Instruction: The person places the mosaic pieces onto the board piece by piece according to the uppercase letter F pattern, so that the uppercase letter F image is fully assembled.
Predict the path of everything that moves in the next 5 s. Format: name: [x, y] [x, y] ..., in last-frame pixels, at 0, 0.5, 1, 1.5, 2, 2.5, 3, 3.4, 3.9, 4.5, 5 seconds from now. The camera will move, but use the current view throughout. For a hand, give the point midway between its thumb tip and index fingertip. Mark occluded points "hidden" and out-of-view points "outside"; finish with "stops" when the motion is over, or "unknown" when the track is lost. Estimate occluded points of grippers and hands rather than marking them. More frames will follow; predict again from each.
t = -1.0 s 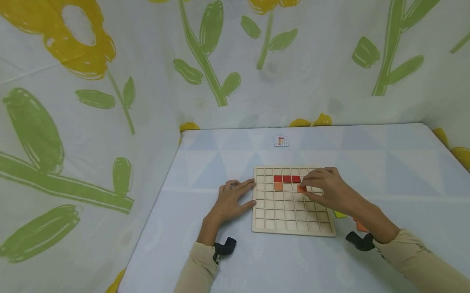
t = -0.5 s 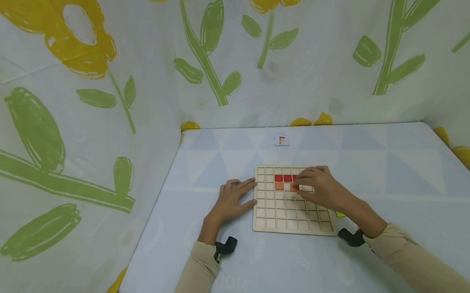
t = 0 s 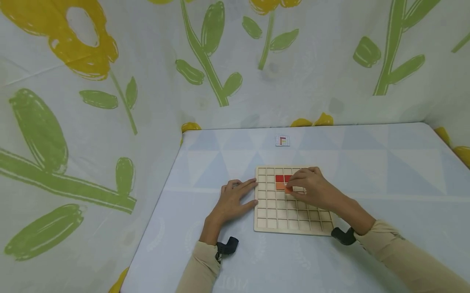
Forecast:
right hand: [288, 194] [282, 196] [280, 197] [281, 198] [287, 194] [311, 193] [337, 199] [357, 209] [359, 222] stops

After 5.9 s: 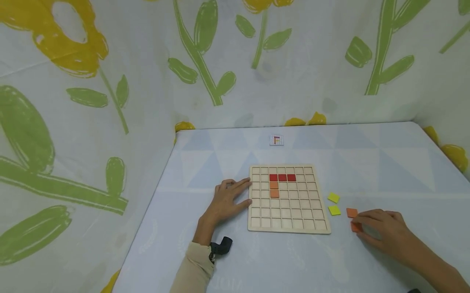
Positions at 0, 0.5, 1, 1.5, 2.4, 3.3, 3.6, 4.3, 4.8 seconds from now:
orange square tile: [356, 227] [346, 216] [324, 203] [312, 197] [288, 199] [276, 201] stops
right hand: [356, 232] [345, 220] [322, 206] [311, 203] [286, 204] [273, 205] [273, 205] [275, 205] [292, 201]

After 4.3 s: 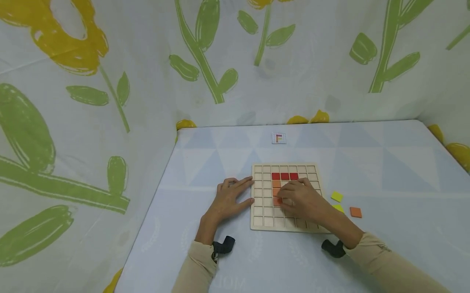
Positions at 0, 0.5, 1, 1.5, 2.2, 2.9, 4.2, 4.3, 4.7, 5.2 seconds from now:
orange square tile: [355, 212] [355, 212] [355, 212] [355, 212] [355, 212] [357, 212] [343, 204] [342, 203] [337, 203] [330, 202]
right hand: [278, 204] [295, 201] [312, 202] [326, 204] [347, 209] [355, 213] [342, 208] [338, 207] [331, 205] [326, 204]

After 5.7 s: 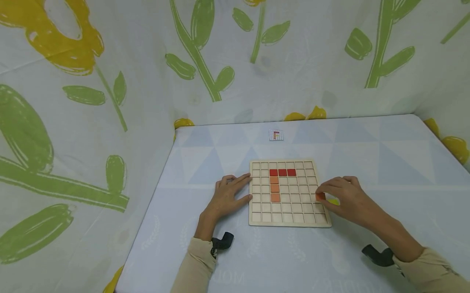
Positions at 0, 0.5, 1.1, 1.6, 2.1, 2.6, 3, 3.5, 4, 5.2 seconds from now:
orange square tile: [320, 196] [313, 197] [305, 200] [299, 201] [294, 202] [288, 202] [286, 202] [281, 203] [278, 205] [276, 206]
right hand: [319, 200] [311, 202] [302, 204] [297, 205] [291, 205] [286, 205] [283, 205] [278, 207] stops

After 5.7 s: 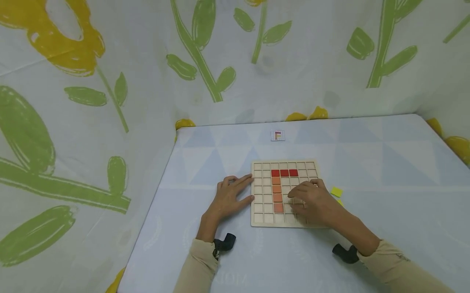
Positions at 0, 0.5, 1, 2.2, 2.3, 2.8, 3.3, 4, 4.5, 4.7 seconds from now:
yellow square tile: [340, 203] [340, 203] [340, 203] [339, 204] [338, 204] [334, 202] [327, 197] [316, 193] [309, 191] [306, 190]
right hand: [289, 204] [308, 203] [320, 203] [337, 207] [337, 207] [334, 203] [327, 199] [315, 195] [309, 193] [306, 192]

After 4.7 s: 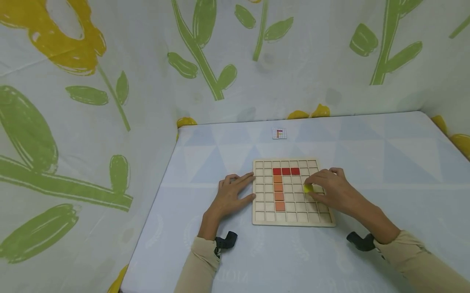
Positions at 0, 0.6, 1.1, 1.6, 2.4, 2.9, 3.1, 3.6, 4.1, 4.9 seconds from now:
yellow square tile: [308, 189] [302, 188] [296, 188] [291, 188] stops
right hand: [307, 191] [300, 190] [294, 190] [290, 189] [286, 189] [287, 189] [290, 188] [301, 190] [314, 192] [331, 192]

